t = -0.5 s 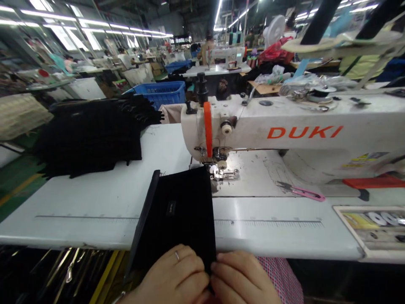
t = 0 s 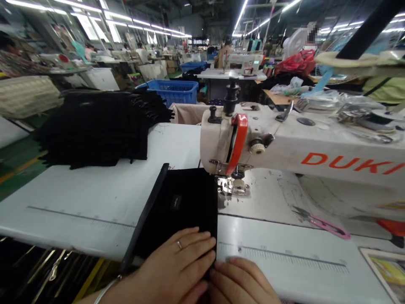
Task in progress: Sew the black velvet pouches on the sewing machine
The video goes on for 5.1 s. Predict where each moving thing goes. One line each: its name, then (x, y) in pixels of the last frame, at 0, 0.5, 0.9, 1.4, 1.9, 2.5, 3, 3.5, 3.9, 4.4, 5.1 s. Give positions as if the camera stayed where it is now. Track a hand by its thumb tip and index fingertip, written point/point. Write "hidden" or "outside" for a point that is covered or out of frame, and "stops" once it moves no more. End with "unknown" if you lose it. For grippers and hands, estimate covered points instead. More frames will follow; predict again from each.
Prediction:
black velvet pouch: (182, 216) (186, 194) (189, 177) (190, 162) (192, 154) (179, 166) (172, 221) (173, 224) (173, 215) (175, 216) (172, 218)
left hand: (209, 280)/(220, 261) (202, 250)/(215, 248) (204, 218)/(215, 220) (209, 191)/(214, 193) unknown

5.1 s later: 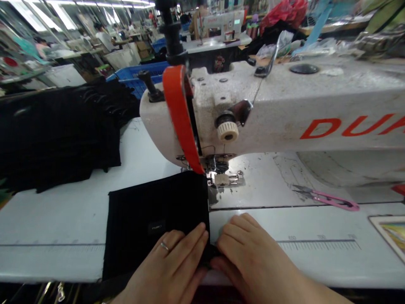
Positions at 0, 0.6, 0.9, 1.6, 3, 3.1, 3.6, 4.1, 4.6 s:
black velvet pouch: (158, 228) (159, 207) (162, 188) (164, 157) (162, 167) (160, 167) (153, 173) (151, 171) (159, 167)
left hand: (201, 270)/(211, 247) (202, 243)/(210, 220) (201, 221)/(207, 205) (192, 189)/(199, 185) (201, 181)/(205, 182) (201, 181)/(205, 182) (198, 181)/(204, 181) (197, 180)/(204, 180) (198, 197)/(195, 175)
right hand: (215, 259)/(221, 260) (215, 244)/(203, 225) (214, 222)/(201, 206) (222, 186)/(220, 182) (216, 186)/(210, 183) (216, 185)/(209, 184) (214, 184)/(211, 187) (212, 183)/(210, 186) (218, 185)/(210, 180)

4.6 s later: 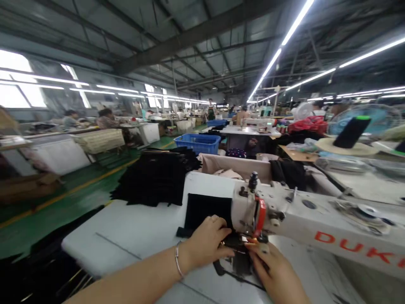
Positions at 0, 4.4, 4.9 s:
black velvet pouch: (208, 216) (161, 169) (161, 169)
left hand: (233, 258)/(233, 235) outside outside
right hand: (253, 254)/(245, 245) outside outside

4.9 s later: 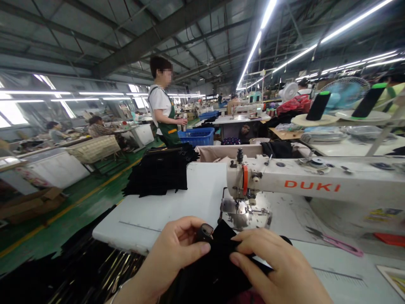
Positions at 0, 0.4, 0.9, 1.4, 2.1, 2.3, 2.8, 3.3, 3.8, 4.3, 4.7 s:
black velvet pouch: (216, 269) (217, 273) (216, 272) (188, 270) (209, 220) (207, 222) (208, 222) (207, 218) (208, 219) (211, 217) (213, 216)
left hand: (213, 247)/(211, 233) (212, 245)/(212, 239) (211, 242)/(211, 244) (213, 229)/(214, 236) (237, 201)/(238, 201) (233, 215)/(240, 209) (234, 216)/(242, 211) (235, 213)/(242, 211) (233, 223)/(240, 211) (223, 240)/(237, 231) (221, 227)/(230, 221)
right hand: (240, 254)/(237, 259) (243, 256)/(241, 261) (241, 256)/(246, 265) (227, 281)/(212, 276) (242, 232)/(240, 236) (246, 241)/(239, 242) (242, 243)/(237, 241) (240, 244)/(237, 241) (244, 240)/(234, 237) (257, 216)/(257, 213) (250, 260)/(244, 252)

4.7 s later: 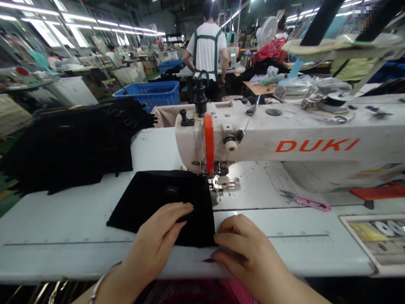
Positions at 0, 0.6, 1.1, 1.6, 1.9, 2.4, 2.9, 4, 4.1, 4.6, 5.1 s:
black velvet pouch: (167, 208) (168, 207) (169, 207) (168, 208) (169, 208) (169, 207) (168, 207) (167, 187) (167, 183) (169, 169) (168, 161)
left hand: (179, 220)/(193, 208) (187, 237)/(206, 225) (188, 227)/(205, 213) (194, 251)/(214, 242) (198, 251)/(215, 244) (202, 245)/(212, 239) (205, 253)/(217, 250) (202, 225)/(210, 226) (202, 219)/(210, 219) (203, 193)/(207, 195) (202, 179)/(207, 179)
right hand: (219, 252)/(212, 246) (223, 248)/(213, 249) (218, 255)/(210, 256) (217, 267)/(213, 264) (220, 260)/(214, 264) (221, 257)/(218, 261) (222, 260)/(219, 267) (217, 236)/(206, 228) (216, 230)/(205, 222) (216, 212)/(207, 202) (216, 207)/(207, 194)

